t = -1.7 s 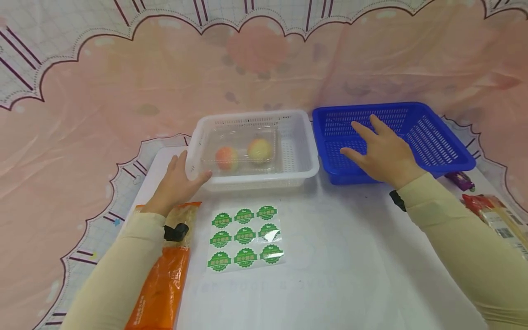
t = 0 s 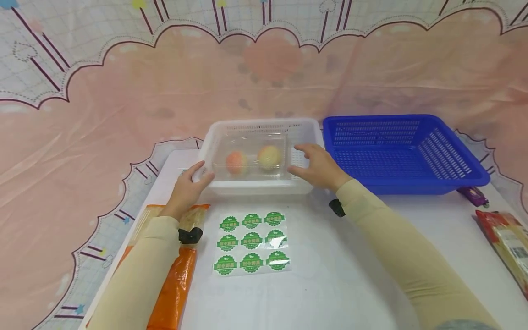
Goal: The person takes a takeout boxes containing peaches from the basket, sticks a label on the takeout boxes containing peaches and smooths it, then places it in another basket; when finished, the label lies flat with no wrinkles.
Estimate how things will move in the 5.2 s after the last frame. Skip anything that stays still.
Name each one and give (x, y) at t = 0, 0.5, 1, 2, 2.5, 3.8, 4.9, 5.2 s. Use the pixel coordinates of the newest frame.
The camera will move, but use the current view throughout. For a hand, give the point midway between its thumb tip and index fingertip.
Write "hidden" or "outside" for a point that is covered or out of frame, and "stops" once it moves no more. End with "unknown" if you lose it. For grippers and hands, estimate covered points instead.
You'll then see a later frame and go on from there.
right hand: (286, 157) (277, 156) (275, 155) (273, 152) (272, 153) (270, 155) (273, 149) (273, 148)

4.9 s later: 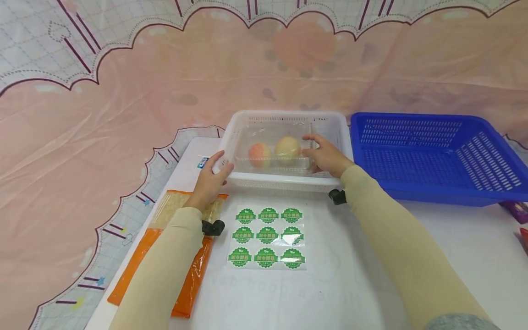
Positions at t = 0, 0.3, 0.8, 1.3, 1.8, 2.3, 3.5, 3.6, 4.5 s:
clear takeout box with two peaches: (274, 145) (275, 143) (279, 139) (286, 134) (296, 132) (309, 135) (350, 157) (353, 160) (372, 191)
right hand: (296, 144) (297, 142) (302, 135) (313, 130) (326, 130) (343, 134) (394, 160) (397, 164) (422, 196)

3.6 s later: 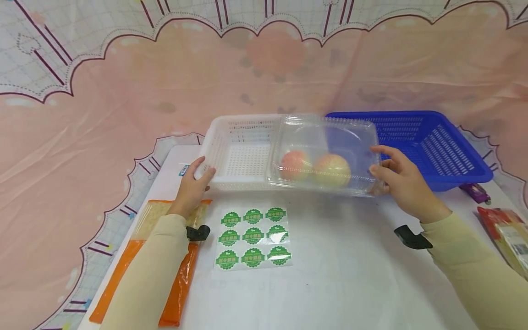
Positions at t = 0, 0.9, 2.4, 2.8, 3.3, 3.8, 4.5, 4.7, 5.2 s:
clear takeout box with two peaches: (325, 157) (342, 184) (350, 219) (355, 224) (358, 224) (358, 222) (361, 219) stops
right hand: (364, 158) (387, 185) (390, 216) (394, 221) (394, 222) (393, 219) (395, 215) stops

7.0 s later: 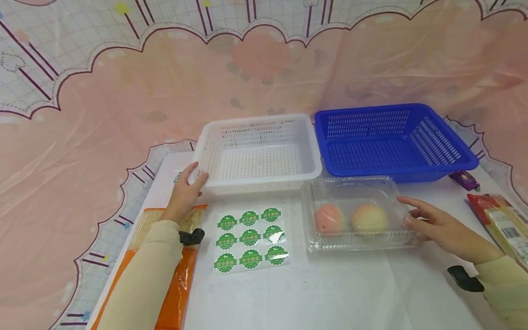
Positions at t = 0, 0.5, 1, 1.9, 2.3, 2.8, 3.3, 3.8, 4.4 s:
left hand: (197, 166) (192, 167) (185, 174) (203, 210) (211, 226) (213, 233) (214, 235) (214, 236) (218, 235)
right hand: (396, 208) (398, 206) (404, 197) (350, 221) (325, 238) (290, 253) (265, 251) (253, 245) (255, 241)

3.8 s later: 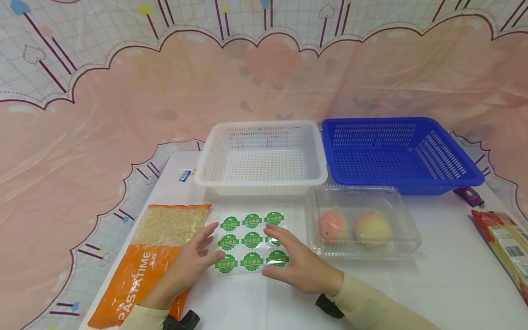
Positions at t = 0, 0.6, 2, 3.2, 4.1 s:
left hand: (217, 236) (222, 235) (218, 220) (223, 219) (230, 220)
right hand: (257, 247) (259, 243) (258, 243) (251, 236) (244, 229)

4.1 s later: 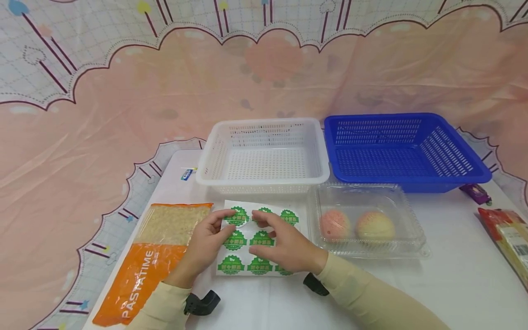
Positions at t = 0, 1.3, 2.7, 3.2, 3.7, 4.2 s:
round green label sticker: (237, 216) (241, 220) (247, 220) (264, 211) (287, 206) (313, 204)
right hand: (245, 228) (242, 231) (247, 227) (263, 215) (285, 207) (310, 203)

